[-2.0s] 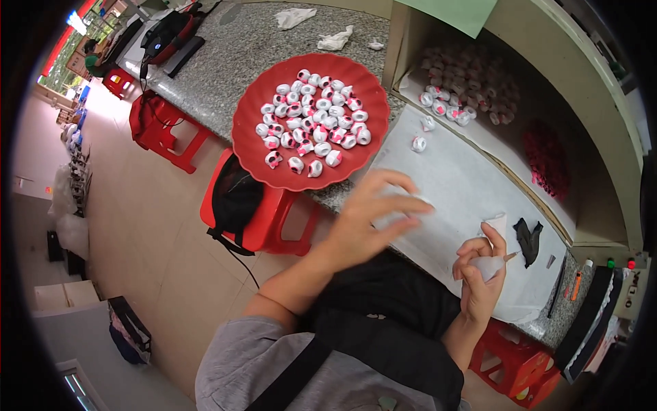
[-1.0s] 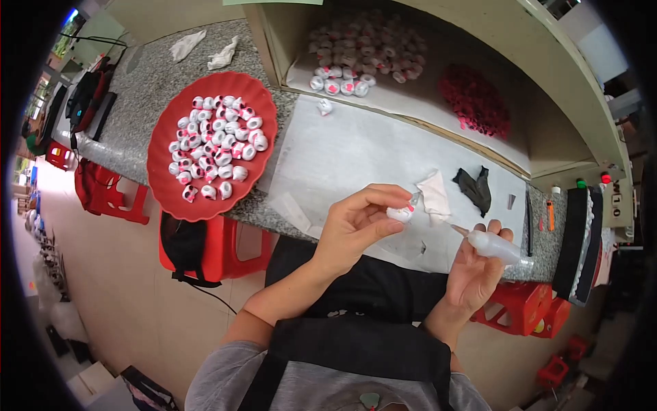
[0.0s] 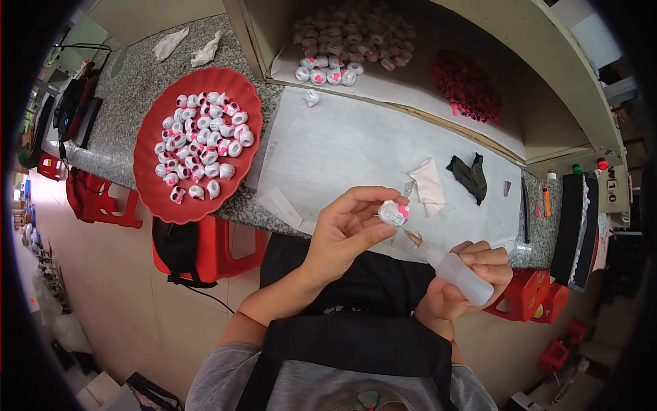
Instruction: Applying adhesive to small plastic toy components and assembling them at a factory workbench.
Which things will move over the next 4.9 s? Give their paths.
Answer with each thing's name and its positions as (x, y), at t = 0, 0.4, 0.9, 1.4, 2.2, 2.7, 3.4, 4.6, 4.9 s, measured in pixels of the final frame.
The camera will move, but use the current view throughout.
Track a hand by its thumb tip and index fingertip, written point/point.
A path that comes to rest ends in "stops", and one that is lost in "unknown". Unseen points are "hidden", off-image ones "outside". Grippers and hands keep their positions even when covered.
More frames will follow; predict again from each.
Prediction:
translucent glue bottle: (461, 276) (464, 279) (465, 279) (461, 277) (482, 166) (460, 134) (436, 214) (430, 232) (432, 232)
white toy head with pink bow: (392, 213) (392, 214) (397, 217) (398, 221) (350, 180) (346, 177) (381, 200) (392, 232) (393, 226)
pink toy sunglasses: hidden hidden hidden hidden hidden (453, 115) (388, 214) (395, 238) (396, 233)
left hand: (392, 232)/(392, 193) (391, 232)/(392, 194) (395, 235)/(398, 197) (396, 239)/(403, 209) (353, 202)/(347, 168) (352, 196)/(345, 161) (377, 214)/(379, 188) (382, 241)/(391, 223) (383, 235)/(395, 214)
right hand: (442, 296)/(478, 268) (447, 294)/(481, 273) (449, 292)/(483, 271) (442, 292)/(479, 269) (470, 173)/(484, 158) (456, 130)/(458, 121) (398, 216)/(404, 208) (388, 245)/(398, 218) (391, 237)/(397, 210)

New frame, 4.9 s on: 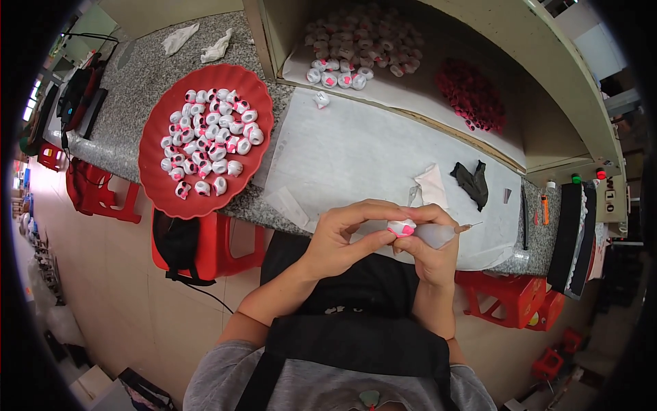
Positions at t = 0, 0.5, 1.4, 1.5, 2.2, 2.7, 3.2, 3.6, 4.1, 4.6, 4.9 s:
translucent glue bottle: (436, 234) (435, 233) (437, 233) (443, 236) (432, 229) (432, 222) (449, 223) (487, 256) (456, 280) stops
white toy head with pink bow: (321, 100) (321, 100) (321, 100) (321, 100) (321, 100) (321, 100) (368, 140) (397, 208) (395, 212) (395, 214) (399, 217)
left hand: (389, 236)/(402, 216) (389, 234)/(401, 213) (396, 238)/(404, 219) (400, 237)/(410, 221) (391, 233)/(403, 214) (320, 135)/(313, 112) (368, 152)/(369, 133) (394, 226)/(394, 187) (392, 229)/(392, 194) (391, 231)/(393, 195) (395, 235)/(396, 199)
right hand: (397, 239)/(404, 213) (401, 237)/(403, 209) (402, 237)/(409, 213) (406, 242)/(413, 217) (401, 233)/(406, 203) (424, 235)/(432, 197) (449, 234)/(451, 202) (486, 263)/(502, 239) (430, 301)/(470, 273) (436, 297)/(474, 277) (435, 298)/(473, 278)

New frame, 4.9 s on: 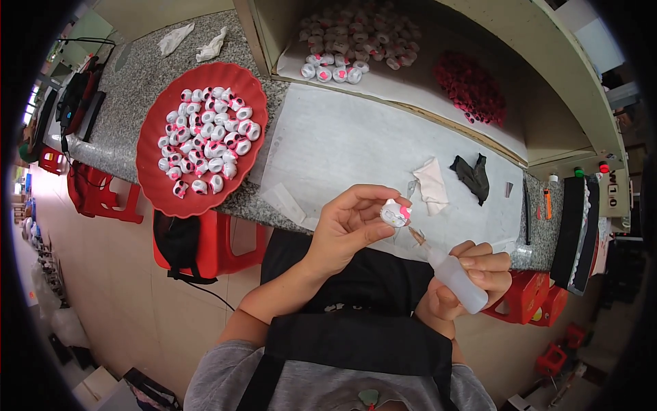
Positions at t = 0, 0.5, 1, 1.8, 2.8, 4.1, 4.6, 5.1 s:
translucent glue bottle: (457, 281) (456, 280) (455, 280) (465, 110) (436, 213) (429, 233) (430, 233) (427, 228)
white toy head with pink bow: (395, 213) (396, 215) (393, 214) (354, 183) (385, 202) (394, 224) stops
pink toy sunglasses: hidden hidden hidden hidden (389, 214) (392, 233) (393, 230) (393, 227)
left hand: (391, 231)/(392, 193) (395, 236)/(398, 200) (393, 232)/(397, 203) (360, 202)/(350, 166) (378, 216)/(382, 192) (384, 236)/(389, 213) (382, 233)/(391, 209) (380, 229)/(388, 209)
right hand: (433, 296)/(473, 276) (431, 295)/(471, 275) (436, 290)/(472, 274) (462, 111)/(468, 104) (400, 219)/(405, 209) (393, 237)/(399, 211) (394, 233)/(398, 203) (396, 233)/(399, 204)

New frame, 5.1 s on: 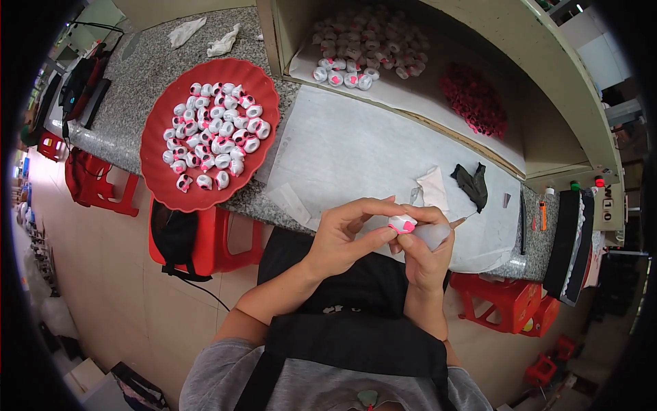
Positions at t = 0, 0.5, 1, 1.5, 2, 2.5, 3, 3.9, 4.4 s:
translucent glue bottle: (433, 234) (439, 242) (439, 217) (445, 225) (497, 247) (466, 278) (462, 281) (459, 283) (455, 285)
white toy head with pink bow: (402, 224) (410, 236) hidden hidden hidden hidden hidden hidden hidden
white toy head with pink bow: (364, 82) (364, 82) (364, 82) (382, 133) (402, 203) (398, 212) (399, 213) (403, 219) (401, 218)
left hand: (388, 234)/(397, 214) (397, 248)/(403, 228) (284, 140)/(267, 110) (383, 91)/(381, 75) (401, 217)/(401, 184) (398, 231)/(397, 193) (400, 232)/(400, 195) (399, 236)/(402, 200) (399, 235)/(406, 207)
right hand: (403, 237)/(407, 210) (406, 248)/(416, 223) (418, 217)/(439, 176) (446, 234)/(450, 205) (500, 257)/(507, 231) (443, 297)/(481, 268) (440, 295)/(478, 275) (433, 300)/(473, 280) (432, 296)/(470, 281)

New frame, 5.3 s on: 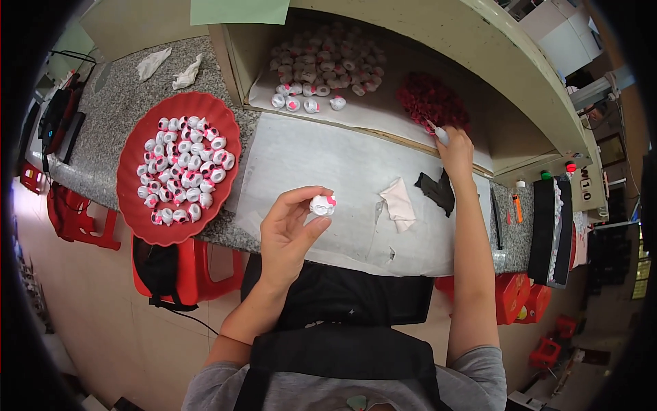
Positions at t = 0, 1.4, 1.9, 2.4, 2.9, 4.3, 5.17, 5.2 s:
translucent glue bottle: (440, 135) (400, 236) (391, 248) (398, 252) (399, 250) (400, 239) (435, 239) (440, 241)
white toy head with pink bow: (322, 204) (357, 231) (359, 239) (363, 245) (363, 240) (286, 203) hidden hidden
white toy head with pink bow: (337, 103) (337, 103) (337, 103) (337, 103) (337, 103) (337, 103) (354, 204) (353, 210)
pink toy sunglasses: hidden (360, 236) (358, 246) (364, 252) (362, 248) hidden hidden hidden
left hand: (329, 224)/(318, 191) (351, 243)/(356, 221) (350, 252)/(356, 229) (353, 254)/(360, 236) (351, 251)/(360, 228) (293, 226)/(285, 203) (355, 207)/(361, 186) (353, 220)/(359, 197)
right hand: (439, 138)/(446, 132) (367, 238)/(376, 232) (357, 254)/(366, 218) (360, 256)/(367, 231) (364, 253)/(366, 226) (374, 238)/(375, 201) (426, 249)/(442, 226) (432, 252)/(450, 231)

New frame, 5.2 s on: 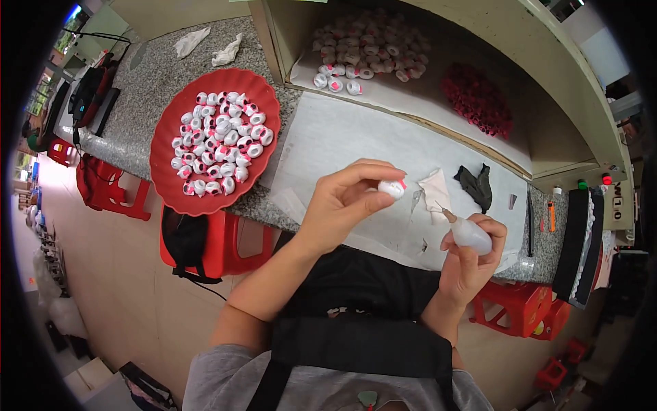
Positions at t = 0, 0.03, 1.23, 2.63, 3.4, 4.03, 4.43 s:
translucent glue bottle: (469, 235) (473, 237) (442, 287) (441, 288) (462, 109) (434, 202) (444, 224)
white toy head with pink bow: (391, 189) (389, 195) (381, 218) (387, 220) (344, 192) (381, 212) (373, 211)
pink toy sunglasses: hidden hidden hidden hidden hidden (399, 198) (406, 216)
left hand: (392, 193)/(400, 171) (388, 205)/(396, 182) (378, 235)/(383, 199) (382, 238)/(391, 210) (346, 211)/(342, 174) (379, 229)/(383, 193) (373, 228)/(373, 196)
right hand: (459, 245)/(476, 223) (465, 248)/(485, 228) (416, 303)/(458, 283) (417, 294)/(457, 282) (460, 115)/(466, 103) (398, 203)/(405, 197) (410, 220)/(417, 215)

